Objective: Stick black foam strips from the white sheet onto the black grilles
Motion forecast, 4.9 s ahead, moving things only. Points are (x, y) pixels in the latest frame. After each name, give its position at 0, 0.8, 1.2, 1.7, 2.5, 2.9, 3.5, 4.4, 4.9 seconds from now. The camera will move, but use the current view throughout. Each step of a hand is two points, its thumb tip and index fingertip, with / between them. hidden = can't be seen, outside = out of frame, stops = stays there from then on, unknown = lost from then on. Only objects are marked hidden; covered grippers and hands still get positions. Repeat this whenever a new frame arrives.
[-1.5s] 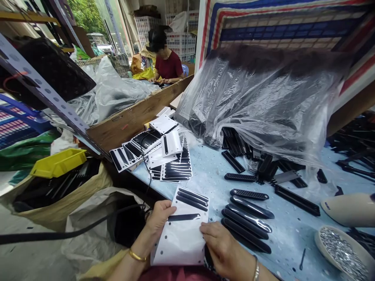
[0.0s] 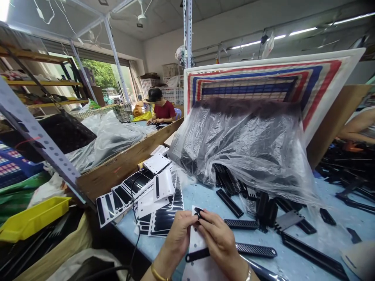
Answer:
white backing sheet: (198, 261) (182, 241) (188, 240) stops
black plastic grille: (256, 251) (256, 251) (256, 251) (256, 251) (253, 247) (255, 254) (250, 253) (246, 251) (246, 251)
black foam strip: (199, 215) (265, 221) (264, 252) (254, 254) (261, 274) (264, 247) (251, 249) (247, 247) (247, 246)
black foam strip: (199, 254) (187, 203) (193, 220) stops
left hand: (202, 217)/(200, 225) (190, 188)/(188, 192) (220, 216)/(217, 218) (246, 242)/(237, 248) (241, 248)/(241, 242) (240, 254)/(240, 244) (234, 247)/(237, 246) stops
right hand: (205, 226)/(198, 220) (265, 223)/(265, 219) (259, 252)/(256, 244) (269, 263)/(260, 256) (273, 280)/(268, 273) (273, 253)/(269, 246) (266, 256)/(261, 250) (260, 254)/(256, 249) (259, 253)/(256, 249)

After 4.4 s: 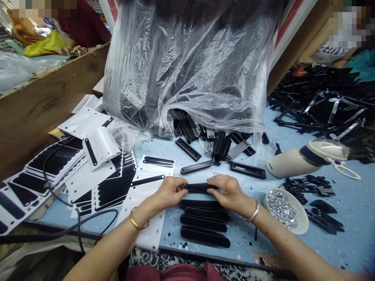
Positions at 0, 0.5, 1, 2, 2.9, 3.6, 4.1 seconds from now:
black plastic grille: (199, 189) (199, 189) (198, 188) (199, 188) (205, 199) (209, 197) (208, 195)
black plastic grille: (201, 205) (201, 205) (201, 205) (201, 205) (208, 212) (211, 212) (211, 209)
black foam strip: (199, 187) (199, 187) (199, 187) (200, 187) (206, 200) (210, 199) (210, 196)
left hand: (187, 191)/(191, 190) (187, 191)/(191, 190) (188, 188)/(192, 189) (188, 187)/(191, 191) (195, 200)/(198, 193) (204, 212)/(210, 199) (202, 208)/(210, 198)
right hand: (209, 189)/(206, 186) (209, 188)/(206, 186) (207, 189)/(206, 186) (209, 191)/(207, 186) (217, 197)/(214, 191) (214, 206)/(207, 195) (212, 245)/(223, 243)

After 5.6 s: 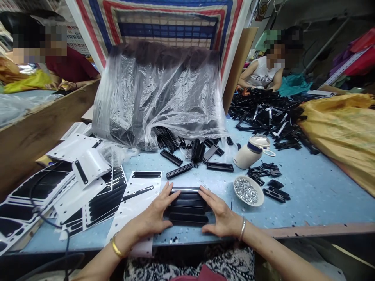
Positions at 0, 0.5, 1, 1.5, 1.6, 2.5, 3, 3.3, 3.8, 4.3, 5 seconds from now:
black plastic grille: (179, 170) (179, 170) (179, 170) (181, 167) (180, 167) (172, 166) stops
black plastic grille: (186, 190) (190, 200) (190, 176) (192, 173) (191, 173) (193, 176) (188, 180) stops
black plastic grille: (187, 197) (190, 202) (192, 185) (191, 178) (191, 178) (192, 182) (190, 188) (191, 186) (191, 186) (188, 185) (188, 185)
black plastic grille: (187, 204) (191, 204) (192, 191) (191, 186) (191, 186) (191, 186) (191, 186) (191, 186) (191, 186) (187, 198) (189, 190)
black plastic grille: (187, 211) (193, 198) (188, 188) stops
black plastic grille: (188, 219) (190, 216) (182, 225) stops
black foam strip: (186, 190) (190, 199) hidden hidden hidden hidden hidden hidden hidden hidden hidden
left hand: (168, 222)/(181, 192) (173, 212)/(175, 193) (178, 179)/(173, 185) (171, 177)/(172, 179) (169, 176)/(171, 175) (184, 189)/(185, 188) (180, 191)/(185, 188) (180, 190)/(182, 194) (180, 183)/(178, 176) (176, 203)/(174, 199) (177, 198)/(169, 202)
right hand: (202, 231)/(199, 192) (206, 219)/(199, 200) (194, 182)/(201, 182) (200, 179)/(207, 175) (201, 179)/(204, 171) (202, 179)/(200, 180) (200, 180)/(197, 178) (206, 193)/(202, 190) (200, 187)/(201, 176) (200, 202)/(199, 195) (205, 203)/(205, 201)

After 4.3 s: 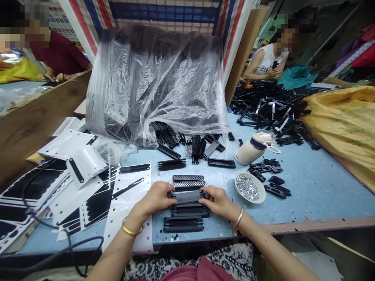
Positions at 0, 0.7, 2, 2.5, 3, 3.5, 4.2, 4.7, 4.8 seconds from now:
black plastic grille: (172, 164) (172, 164) (172, 164) (172, 164) (172, 164) (172, 164) (172, 164) (175, 170) (184, 164)
black plastic grille: (188, 178) (188, 178) (188, 178) (188, 178) (188, 178) (188, 178) (188, 186) stops
black plastic grille: (189, 184) (189, 184) (189, 184) (189, 184) (189, 184) (189, 184) (188, 192) stops
black plastic grille: (188, 197) (189, 189) (189, 189) (189, 189) (189, 189) (189, 189) (188, 198) (191, 200) (191, 200)
black plastic grille: (190, 212) (190, 212) (190, 196) (189, 196) (190, 194) (190, 194) (188, 205) (192, 207) (192, 207)
black plastic grille: (183, 225) (183, 225) (183, 225) (183, 223) (190, 202) (189, 201) (188, 212) stops
left hand: (176, 201)/(174, 197) (177, 196)/(169, 200) (175, 191)/(169, 200) (174, 188)/(170, 195) (177, 203)/(170, 201) (172, 181)/(170, 174) (174, 188)/(179, 182) (162, 178)/(166, 184) (161, 178)/(164, 186)
right hand: (201, 200)/(199, 193) (206, 201)/(206, 199) (205, 194)/(207, 204) (200, 227)/(195, 216) (204, 207)/(203, 204) (213, 191)/(210, 189) (206, 185)/(200, 180) (182, 169)/(183, 169) (186, 167)/(189, 165)

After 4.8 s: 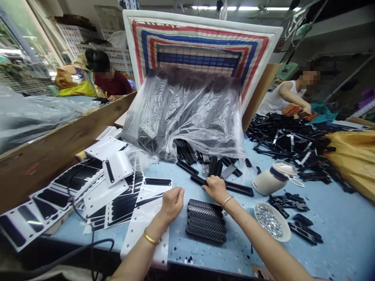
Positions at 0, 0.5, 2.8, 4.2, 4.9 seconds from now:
white backing sheet: (148, 219) (139, 219) outside outside outside
black plastic grille: (206, 233) (206, 233) hidden (207, 249) (206, 247)
black foam strip: (149, 200) (138, 204) (211, 273) (207, 244) (206, 244)
left hand: (183, 190)/(184, 199) (166, 186)/(168, 198) (205, 271)/(197, 280) (187, 244)/(190, 236) (181, 263)/(192, 241)
right hand: (203, 185)/(206, 184) (153, 256)/(148, 241) outside/(218, 273) (222, 249)/(218, 245) (217, 247)/(213, 243)

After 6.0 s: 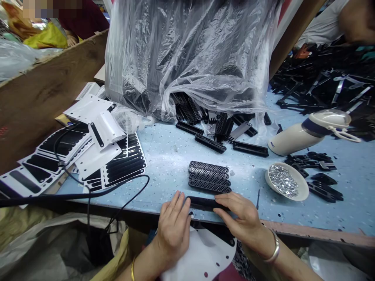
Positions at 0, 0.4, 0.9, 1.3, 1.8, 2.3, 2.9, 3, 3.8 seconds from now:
white backing sheet: (205, 254) (205, 254) (205, 254) (205, 254) (205, 254) (205, 254) (205, 254) (205, 254) outside
black plastic grille: (205, 205) (205, 204) (208, 205) (207, 205) (212, 205) (213, 205) (216, 205) (214, 208) (212, 213)
black foam strip: (205, 203) (205, 203) (208, 203) (207, 203) (212, 204) (213, 204) (216, 204) (214, 207) (212, 211)
left hand: (184, 215)/(191, 200) (182, 212)/(191, 198) (190, 215)/(199, 202) (194, 214)/(203, 203) (200, 213)/(209, 204) (201, 214)/(212, 203) (203, 217)/(214, 205) (202, 220)/(213, 207) (220, 274)/(207, 274)
right hand: (217, 207)/(214, 203) (218, 206)/(214, 203) (218, 206)/(215, 202) (218, 208)/(215, 203) (218, 209)/(216, 202) (224, 210)/(220, 199) (241, 202)/(238, 216) (250, 219)/(245, 230) (260, 278)/(258, 263)

